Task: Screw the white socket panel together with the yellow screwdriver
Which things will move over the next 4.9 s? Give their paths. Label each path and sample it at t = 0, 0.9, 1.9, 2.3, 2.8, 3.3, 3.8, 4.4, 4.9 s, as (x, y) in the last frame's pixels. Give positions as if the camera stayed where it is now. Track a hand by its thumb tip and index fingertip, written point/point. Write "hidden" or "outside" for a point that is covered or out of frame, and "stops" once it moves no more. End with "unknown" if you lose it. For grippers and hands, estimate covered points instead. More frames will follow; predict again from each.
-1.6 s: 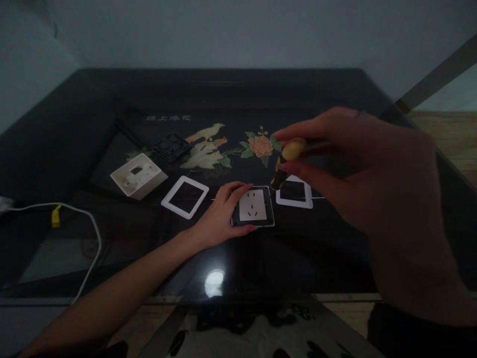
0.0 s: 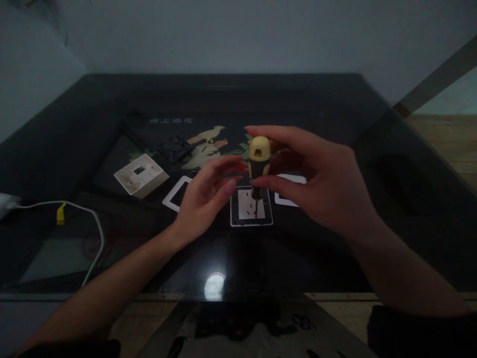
yellow and black screwdriver: (258, 175) (194, 169) (206, 172) (232, 167) (232, 174) (229, 168) (226, 170) (232, 165) (231, 165)
left hand: (237, 182)/(243, 159) (178, 153)/(190, 150) (196, 165)/(206, 153) (233, 169)/(248, 145) (230, 182)/(250, 154) (234, 177)/(241, 143) (234, 179)/(242, 145) (235, 179)/(250, 135) (231, 175)/(245, 136)
right hand: (253, 182)/(246, 136) (256, 231)/(252, 185) (255, 229)/(250, 191) unknown

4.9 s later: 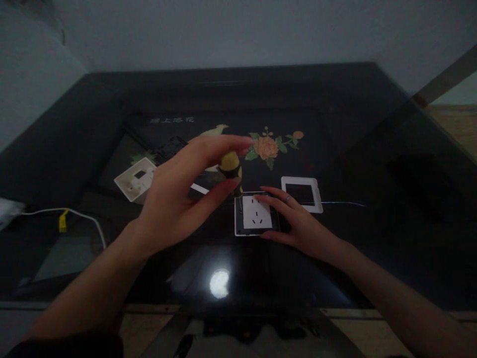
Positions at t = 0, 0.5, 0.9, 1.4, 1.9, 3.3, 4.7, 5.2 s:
left hand: (235, 186)/(250, 144) (241, 196)/(258, 145) (243, 199)/(252, 158) (243, 192)/(243, 162) (244, 194)/(242, 160) (230, 190)/(266, 144) (241, 190)/(259, 148) (237, 189)/(265, 149)

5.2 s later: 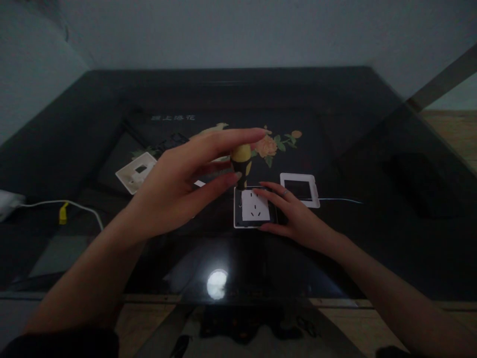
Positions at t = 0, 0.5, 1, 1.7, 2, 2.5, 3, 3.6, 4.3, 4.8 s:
yellow and black screwdriver: (241, 169) (238, 170) (238, 170) (235, 168) (231, 172) (229, 174) (225, 168) (230, 174) (235, 174) (232, 171)
left hand: (237, 177)/(264, 138) (231, 176)/(264, 125) (235, 176)/(261, 130) (242, 185)/(259, 123) (244, 185)/(255, 147) (244, 188)/(248, 155) (238, 183)/(243, 136) (240, 190)/(252, 146) (236, 187)/(258, 136) (233, 187)/(255, 121)

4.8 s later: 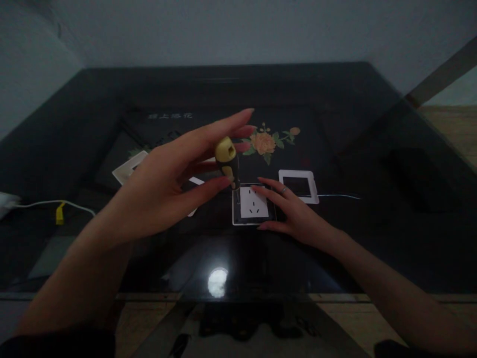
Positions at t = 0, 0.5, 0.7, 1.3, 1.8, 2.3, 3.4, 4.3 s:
yellow and black screwdriver: (229, 167) (225, 170) (218, 170) (218, 172) (208, 172) (193, 166) (222, 192) (222, 192)
left hand: (230, 184)/(251, 115) (227, 185)/(246, 108) (236, 179)/(244, 141) (237, 182)/(245, 143) (230, 175)/(211, 161) (197, 166)/(183, 156) (245, 235)/(247, 187) (240, 215)/(254, 192)
right hand: (259, 226)/(252, 188) (259, 225)/(251, 188) (259, 224)/(250, 188) (260, 224)/(251, 188) (260, 225)/(251, 189) (261, 230)/(252, 189) (259, 231)/(258, 195) (281, 202)/(259, 196)

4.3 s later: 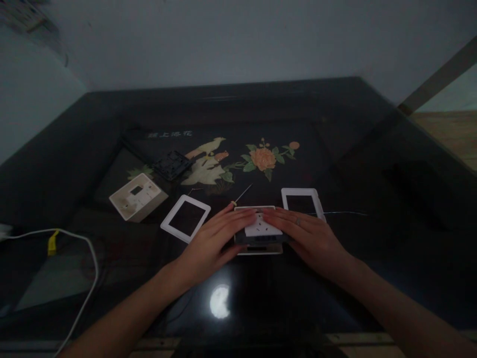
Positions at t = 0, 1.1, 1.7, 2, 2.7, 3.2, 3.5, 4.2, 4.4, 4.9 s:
white and dark socket panel: (260, 228) (260, 241) (258, 241) (262, 260) (283, 334) (286, 327) (292, 321) (274, 285) (270, 278) (259, 261)
left hand: (244, 242)/(258, 218) (247, 234)/(250, 235) (238, 227)/(246, 230) (251, 252)/(253, 251) (263, 329)/(285, 325) (264, 324)/(284, 316) (265, 315)/(279, 305) (251, 272)/(254, 264) (248, 263)/(255, 258) (246, 247)/(253, 239)
right hand: (287, 227)/(263, 220) (270, 249)/(258, 236) (283, 249)/(271, 230) (279, 240)/(281, 238) (266, 292)/(251, 286) (272, 302)/(264, 304) (270, 269)/(264, 274) unknown

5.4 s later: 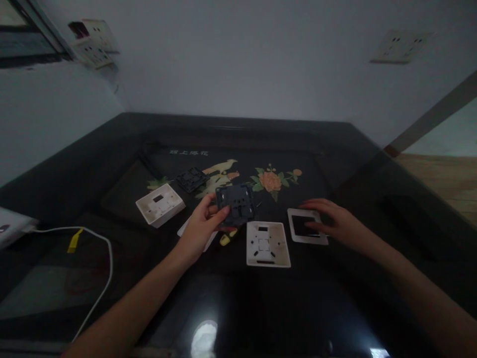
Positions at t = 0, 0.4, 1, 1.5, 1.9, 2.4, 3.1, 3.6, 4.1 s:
yellow and black screwdriver: (232, 234) (232, 234) (232, 234) (232, 234) (232, 234) (232, 234) (236, 230) (219, 226) (216, 219)
white and dark socket panel: (236, 204) (232, 196) (225, 204) (226, 205) (225, 205) (215, 214) (198, 223) (201, 214) (199, 212)
white square mounting box: (268, 244) (268, 244) (268, 244) (268, 244) (273, 236) (234, 174) (218, 181) stops
white square cover frame: (307, 226) (303, 210) (230, 180) (222, 180) stops
white square cover frame: (198, 232) (198, 232) (198, 232) (198, 232) (205, 234) (185, 232) (170, 240) (179, 245) (180, 242)
left hand: (234, 206)/(226, 199) (221, 204)/(222, 193) (214, 209)/(227, 204) (215, 212)/(226, 203) (218, 213)/(228, 202) (209, 227)/(220, 212) (188, 233)/(201, 220) (191, 224)/(201, 210) (171, 197)/(178, 186)
right hand: (305, 222)/(298, 210) (300, 222)/(296, 205) (230, 187)/(229, 177) (256, 220)/(247, 204) (288, 257)/(270, 227) (236, 179)/(236, 168) (242, 220)/(235, 206) (224, 228)/(217, 214) (225, 244)/(216, 225)

